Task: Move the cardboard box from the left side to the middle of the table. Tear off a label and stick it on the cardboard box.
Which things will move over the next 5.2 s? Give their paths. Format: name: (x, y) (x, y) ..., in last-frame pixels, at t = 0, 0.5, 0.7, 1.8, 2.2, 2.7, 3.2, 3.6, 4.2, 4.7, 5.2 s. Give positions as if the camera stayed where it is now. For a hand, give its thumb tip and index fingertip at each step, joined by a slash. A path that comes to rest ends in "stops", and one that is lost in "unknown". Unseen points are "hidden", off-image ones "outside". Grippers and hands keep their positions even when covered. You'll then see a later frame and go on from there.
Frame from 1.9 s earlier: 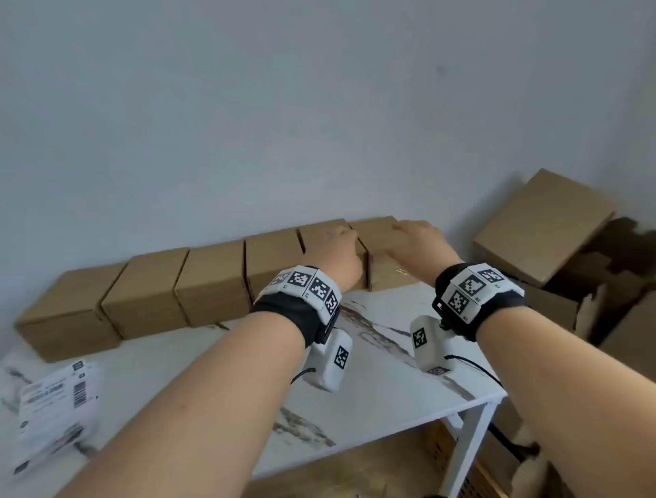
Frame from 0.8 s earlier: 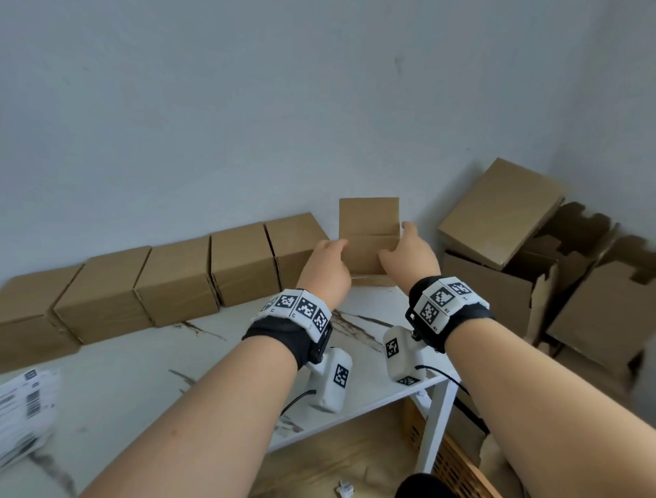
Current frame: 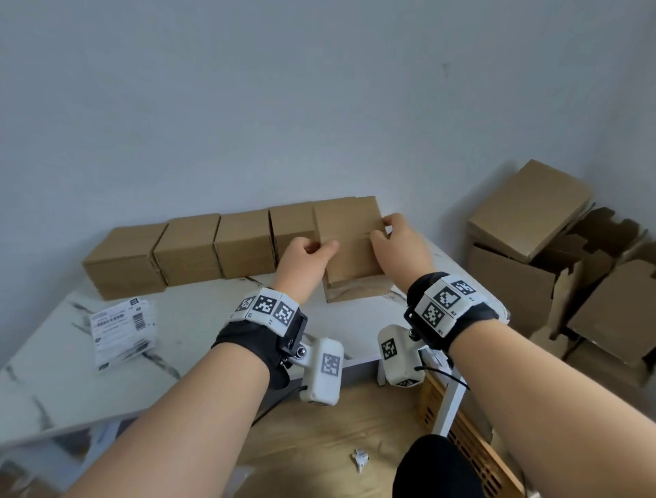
small brown cardboard box: (352, 247) (229, 291) (226, 288) (250, 326) stops
white printed shipping label: (123, 332) (123, 332) (123, 332) (125, 329) (129, 329) (132, 328) (121, 280) (184, 248) (281, 261) stops
left hand: (340, 238)/(324, 243) (254, 264)/(242, 265) (250, 261)/(241, 264) (103, 356)/(103, 332) (126, 349)/(109, 332) (124, 348)/(110, 336) (108, 306)/(83, 295) (166, 274)/(152, 258) (268, 275)/(272, 268) (278, 278)/(285, 284) (288, 281)/(284, 280)
right hand: (381, 231)/(383, 222) (291, 257)/(302, 255) (290, 258)/(302, 257) (146, 321)/(160, 330) (144, 335)/(154, 330) (146, 342)/(161, 330) (154, 294)/(153, 291) (214, 266)/(215, 269) (294, 283)/(298, 294) (298, 283)/(299, 293) (302, 287)/(298, 292)

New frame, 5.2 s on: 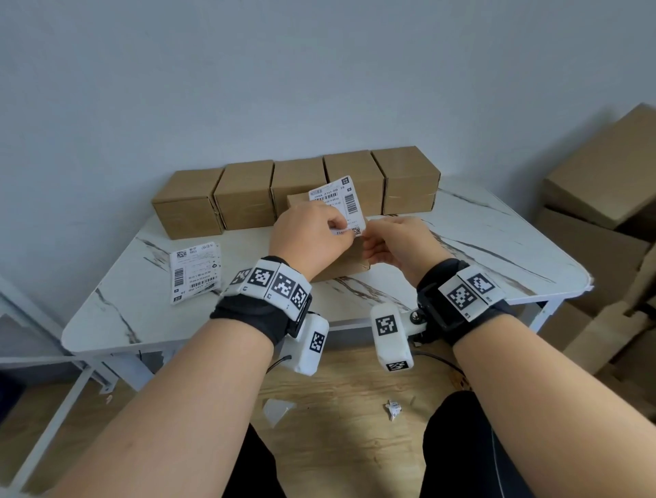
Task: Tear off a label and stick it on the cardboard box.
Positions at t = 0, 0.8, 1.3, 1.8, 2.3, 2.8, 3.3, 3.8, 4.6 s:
white printed shipping label: (339, 205) (340, 207) (339, 209) (339, 205) (337, 181) (337, 170) (327, 181) (356, 184) (330, 158)
white label backing sheet: hidden hidden hidden hidden (369, 195) (401, 196) (405, 230) (377, 223) (377, 223)
left hand: (350, 226)/(345, 225) (352, 226)/(344, 230) (353, 223)/(341, 234) (338, 209)/(343, 210) (304, 173)/(307, 174) (296, 163)/(299, 162) (306, 168)/(310, 169) (342, 170)/(342, 175) (316, 178)/(315, 202)
right hand: (364, 233)/(360, 238) (364, 236)/(359, 237) (361, 233)/(362, 237) (357, 215)/(357, 228) (395, 208)/(387, 213) (427, 229)/(418, 234) (419, 229)/(425, 223) (368, 153)/(364, 184) (349, 187)/(346, 190)

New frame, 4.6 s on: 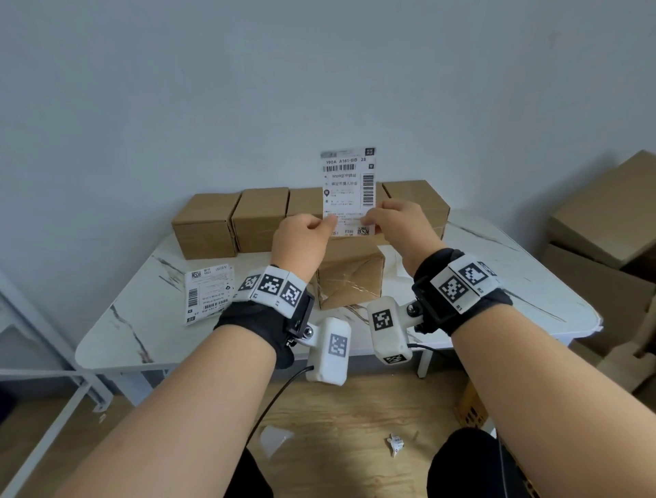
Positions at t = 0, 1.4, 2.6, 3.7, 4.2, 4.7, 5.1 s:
white printed shipping label: (348, 192) (337, 221) (339, 235) (341, 236) (343, 241) stops
left hand: (334, 210)/(332, 232) (331, 242)/(326, 264) (331, 243)/(332, 251) (331, 248)/(339, 239) (335, 230)/(332, 227) (332, 230)/(330, 218) (334, 226)/(326, 224)
right hand: (366, 220)/(363, 222) (359, 243)/(365, 222) (352, 248)/(361, 241) (365, 238)/(347, 234) (351, 222)/(340, 218) (352, 223)/(340, 215) (357, 230)/(348, 226)

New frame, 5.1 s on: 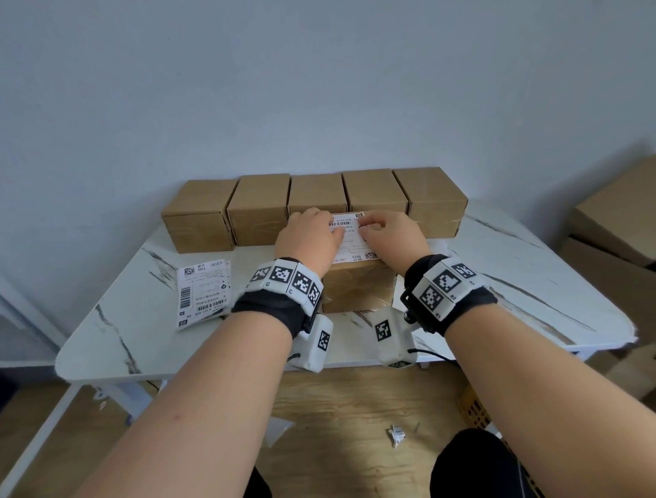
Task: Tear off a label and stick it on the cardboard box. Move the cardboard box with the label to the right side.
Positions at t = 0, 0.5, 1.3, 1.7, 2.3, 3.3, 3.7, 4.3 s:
small brown cardboard box: (356, 268) (356, 268) (356, 268) (356, 268) (359, 265) (519, 172) (486, 196) (481, 195)
white printed shipping label: (351, 237) (348, 237) (350, 237) (351, 237) (357, 238) (526, 156) (491, 177) (486, 174)
left hand: (341, 220)/(331, 217) (343, 238)/(329, 219) (347, 247)/(334, 222) (347, 244)/(334, 219) (348, 246)/(329, 235) (505, 178)/(493, 172) (476, 188)/(463, 193) (424, 199)/(422, 195)
right hand: (365, 225)/(356, 220) (357, 242)/(368, 234) (372, 233)/(355, 223) (360, 221)/(357, 203) (376, 240)/(397, 237) (548, 180)/(561, 174) (513, 190)/(524, 185) (510, 173)/(514, 163)

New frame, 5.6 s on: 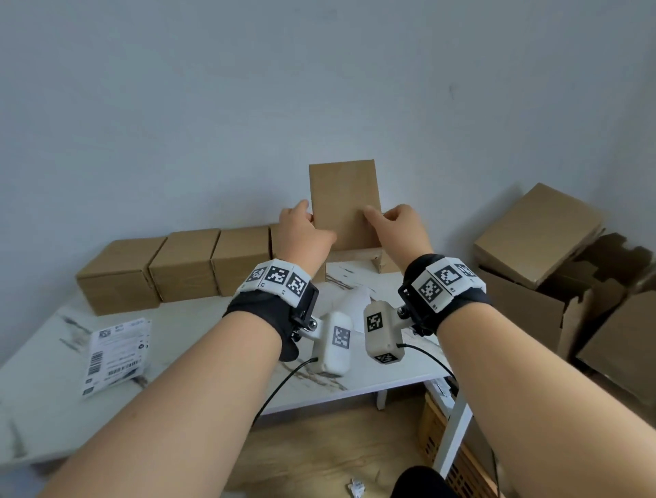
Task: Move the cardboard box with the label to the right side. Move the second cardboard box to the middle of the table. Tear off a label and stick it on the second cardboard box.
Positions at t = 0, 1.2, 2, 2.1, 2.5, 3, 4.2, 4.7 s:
small brown cardboard box: (345, 208) (272, 322) stops
white printed shipping label: (107, 355) (107, 355) (104, 356) (102, 358) (106, 345) (129, 305) (251, 274) (271, 290)
left hand: (335, 235)/(323, 204) (180, 299)/(186, 287) (87, 376)/(106, 363) (96, 376)/(108, 365) (97, 366)/(102, 352) (105, 299)/(101, 269) (231, 279)/(222, 274) (268, 309)/(286, 300)
right hand: (371, 205)/(383, 218) (244, 259)/(251, 247) (139, 351)/(154, 362) (128, 359)/(148, 363) (140, 357)/(146, 360) (170, 278)/(159, 295) (282, 299)/(278, 308) (299, 325)/(297, 332)

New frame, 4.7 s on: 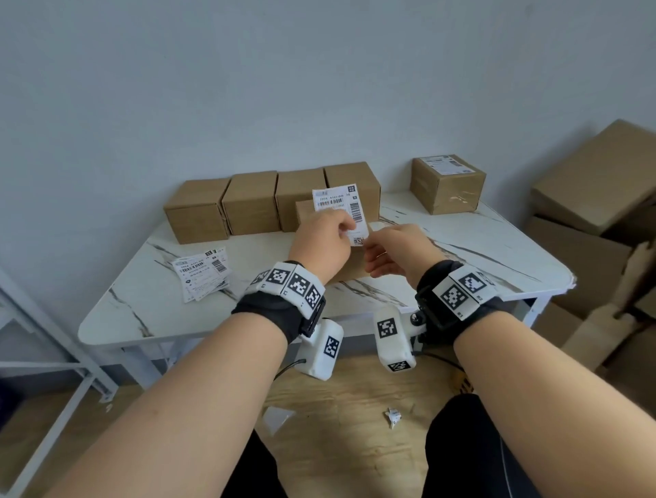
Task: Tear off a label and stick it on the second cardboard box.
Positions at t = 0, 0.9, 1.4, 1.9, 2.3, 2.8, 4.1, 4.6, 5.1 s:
white printed shipping label: (341, 213) (343, 217) (343, 218) (343, 218) (342, 217) (346, 210) (352, 192) (360, 185) (377, 160)
white label backing sheet: hidden hidden hidden hidden hidden (364, 228) (414, 222) (406, 245) (406, 245)
left hand: (338, 231)/(353, 224) (361, 230)/(351, 240) (355, 231)/(356, 234) (365, 231)/(354, 237) (353, 229)/(349, 242) (342, 219)/(350, 223) (323, 185)/(326, 190) (334, 180)/(338, 185) (366, 186)/(362, 188)
right hand: (365, 246)/(364, 251) (372, 242)/(368, 245) (371, 243)/(366, 244) (369, 241)/(366, 243) (368, 242)/(368, 241) (377, 237)/(374, 234) (439, 243)/(434, 248) (401, 200)/(404, 209) (380, 175)/(380, 190)

